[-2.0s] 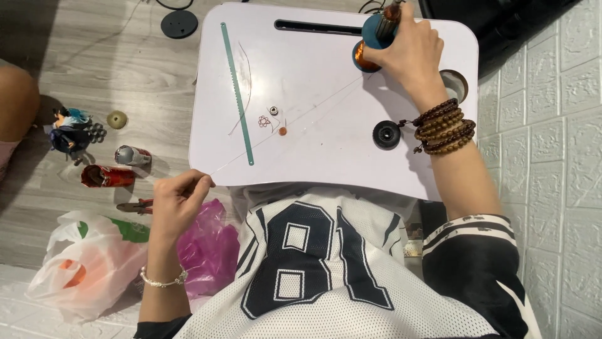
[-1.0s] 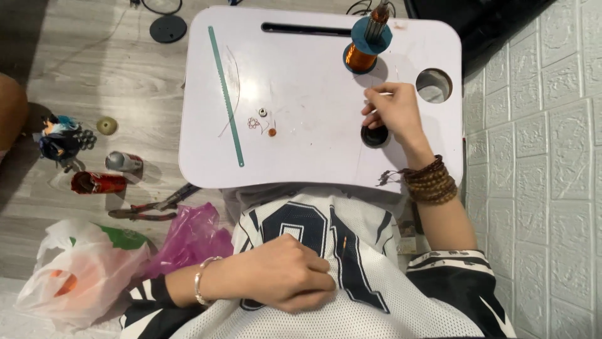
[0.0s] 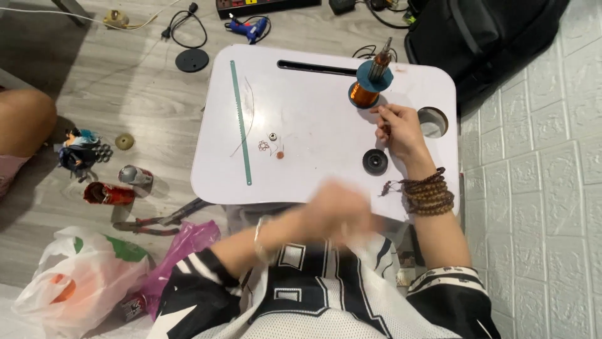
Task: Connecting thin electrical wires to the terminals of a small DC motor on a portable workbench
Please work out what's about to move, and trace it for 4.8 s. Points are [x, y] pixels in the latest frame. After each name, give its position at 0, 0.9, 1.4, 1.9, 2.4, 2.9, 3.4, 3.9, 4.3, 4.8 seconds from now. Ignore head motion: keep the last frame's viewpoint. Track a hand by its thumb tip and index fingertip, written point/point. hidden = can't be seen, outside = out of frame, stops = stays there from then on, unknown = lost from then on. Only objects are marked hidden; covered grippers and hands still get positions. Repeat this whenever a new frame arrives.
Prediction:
thin copper wire strand: [374, 165] [366, 115] [316, 167] [284, 180] [346, 177] [356, 166] [355, 153] [398, 179] [430, 187] [375, 198]
left hand: [364, 219]/[377, 218] [347, 124]/[353, 115] [261, 181]/[261, 178] [210, 232]/[207, 234] [306, 168]/[304, 164] [359, 141]/[359, 140] [366, 134]/[366, 137] [347, 117]/[349, 122] [342, 113]/[350, 119] [344, 125]/[342, 134]
right hand: [382, 104]/[376, 110] [383, 113]/[380, 109] [374, 118]/[370, 118] [342, 156]/[337, 158] [348, 185]/[339, 180] [357, 194]/[351, 190] [360, 169]/[351, 163] [472, 264]/[458, 255] [574, 314]/[565, 312] [410, 315]/[409, 321]

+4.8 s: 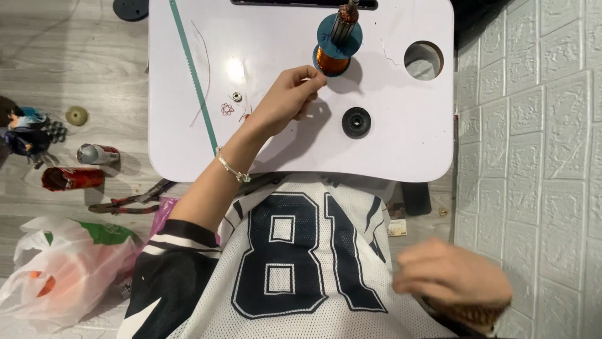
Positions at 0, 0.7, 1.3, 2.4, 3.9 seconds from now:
thin copper wire strand: [362, 165] [325, 86] [338, 81] stops
left hand: [324, 78]/[322, 89] [318, 91]/[319, 92] [329, 89]/[330, 89] [337, 90]/[335, 90] [337, 82]/[333, 82]
right hand: [401, 288]/[400, 292] [337, 95]/[331, 79] [353, 90]/[348, 82] [351, 81]/[350, 76] [342, 86]/[337, 86]

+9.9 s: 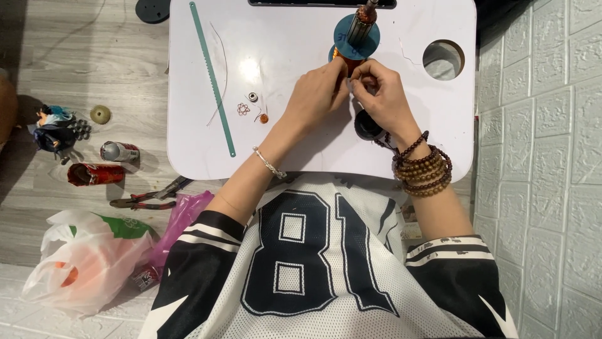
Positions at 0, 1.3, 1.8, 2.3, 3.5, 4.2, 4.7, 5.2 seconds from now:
left hand: [344, 80]/[341, 77] [344, 89]/[341, 83] [346, 88]/[342, 84] [346, 86]/[341, 82] [357, 95]/[345, 88] [357, 101]/[346, 92] [352, 96]/[346, 91] [343, 91]/[343, 90]
right hand: [351, 84]/[351, 82] [362, 66]/[358, 61] [362, 67]/[343, 45] [348, 85]/[344, 76] [349, 85]/[347, 81] [350, 88]/[348, 84] [348, 90]/[345, 85] [350, 93]/[345, 91]

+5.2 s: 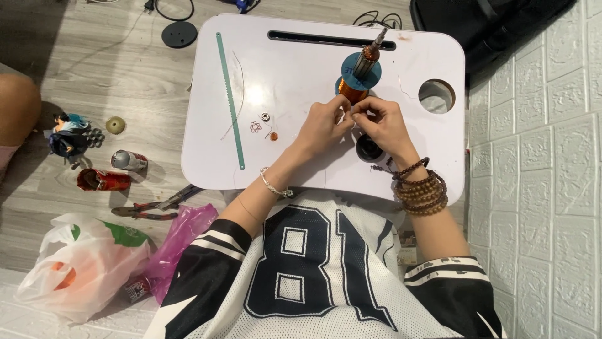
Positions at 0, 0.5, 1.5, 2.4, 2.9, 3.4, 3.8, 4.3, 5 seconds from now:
thin copper wire strand: [351, 113] [351, 111] [357, 156] [357, 143] [362, 133] [396, 51] [391, 83] [362, 156] [358, 148]
left hand: [349, 114]/[349, 114] [352, 118]/[352, 117] [345, 156]/[356, 156] [283, 149]/[285, 151] [256, 125]/[262, 127] [304, 1]/[310, 8] [304, 41]/[310, 46] [333, 131]/[344, 139] [353, 125]/[360, 130]
right hand: [355, 117]/[351, 115] [355, 114]/[352, 112] [357, 160]/[354, 153] [438, 136]/[442, 140] [489, 123]/[491, 126] [523, 63]/[520, 69] [497, 102]/[496, 108] [388, 158]/[386, 160] [352, 175]/[350, 179]

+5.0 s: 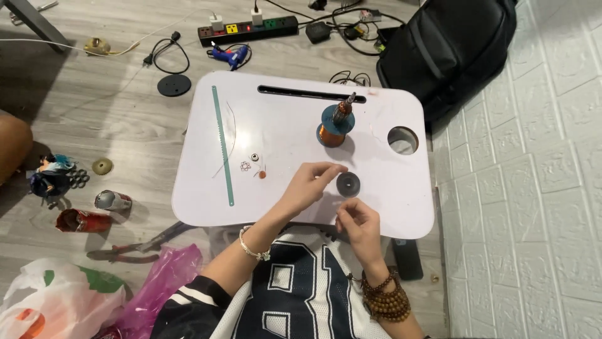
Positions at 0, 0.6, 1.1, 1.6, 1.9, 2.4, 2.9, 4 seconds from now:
thin copper wire strand: [342, 186] [328, 137] [326, 132] [352, 106] [356, 119] [345, 135] stops
left hand: [338, 166]/[343, 171] [334, 154]/[337, 164] [331, 150]/[334, 164] [336, 127]/[346, 132] [327, 128]/[343, 143] [325, 138]/[334, 150] [319, 130]/[329, 142] [317, 131]/[326, 143]
right hand: [338, 211]/[336, 215] [365, 126]/[376, 109] [351, 124]/[337, 128] [393, 85]/[365, 88] [389, 103]/[375, 108] [379, 118]/[361, 130] stops

